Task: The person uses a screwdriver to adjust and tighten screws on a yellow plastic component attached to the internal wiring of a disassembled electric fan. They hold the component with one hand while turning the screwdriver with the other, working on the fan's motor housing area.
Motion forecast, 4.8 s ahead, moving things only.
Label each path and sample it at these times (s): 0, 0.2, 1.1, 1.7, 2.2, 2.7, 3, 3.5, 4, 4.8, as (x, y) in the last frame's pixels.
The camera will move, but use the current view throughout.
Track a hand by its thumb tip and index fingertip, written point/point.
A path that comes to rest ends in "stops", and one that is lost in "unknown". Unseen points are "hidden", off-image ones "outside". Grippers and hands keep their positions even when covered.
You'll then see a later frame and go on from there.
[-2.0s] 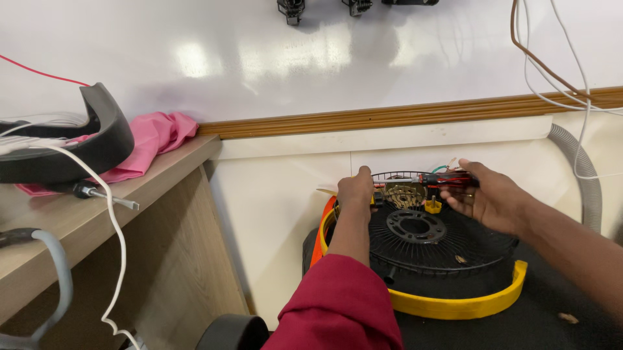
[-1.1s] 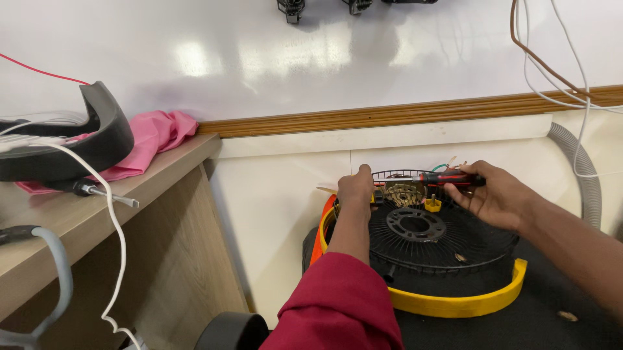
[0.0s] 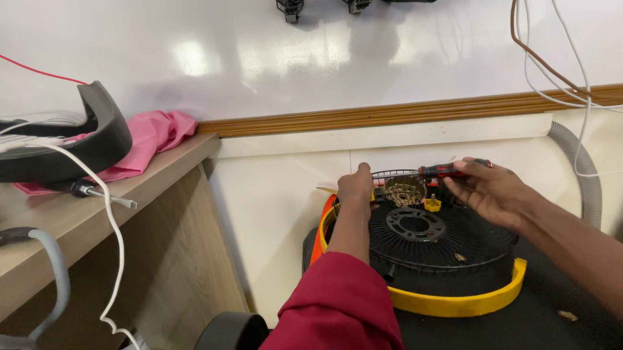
right hand: (459, 162)/(456, 165) (458, 163)/(452, 170) (460, 163)/(449, 173) (467, 161)/(461, 167) (464, 164)/(455, 172) (465, 162)/(453, 177) (467, 164)/(454, 176) (464, 162)/(454, 173) (458, 166)/(457, 165) (460, 160)/(453, 175)

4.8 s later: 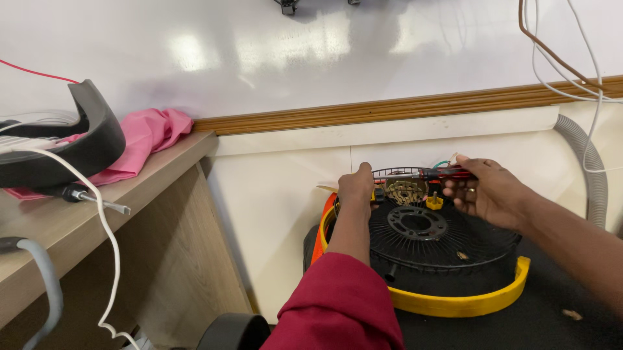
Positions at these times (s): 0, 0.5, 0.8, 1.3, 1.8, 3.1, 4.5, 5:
right hand: (461, 158)/(454, 173) (468, 155)/(467, 157) (466, 159)/(458, 168) (471, 157)/(454, 174) (470, 163)/(457, 173) (470, 154)/(454, 174) (466, 159)/(454, 168) (467, 158)/(456, 166)

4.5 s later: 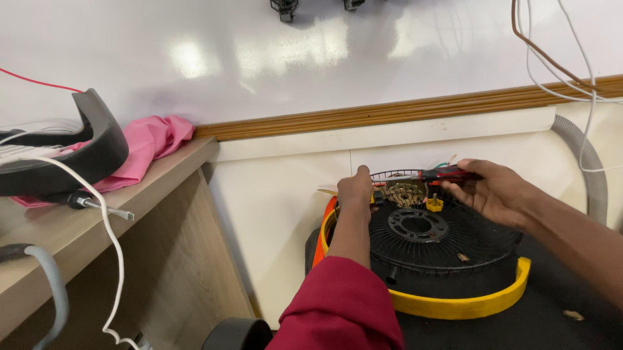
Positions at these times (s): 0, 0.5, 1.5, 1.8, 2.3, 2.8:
right hand: (463, 161)/(452, 170) (465, 160)/(454, 168) (464, 151)/(465, 159) stops

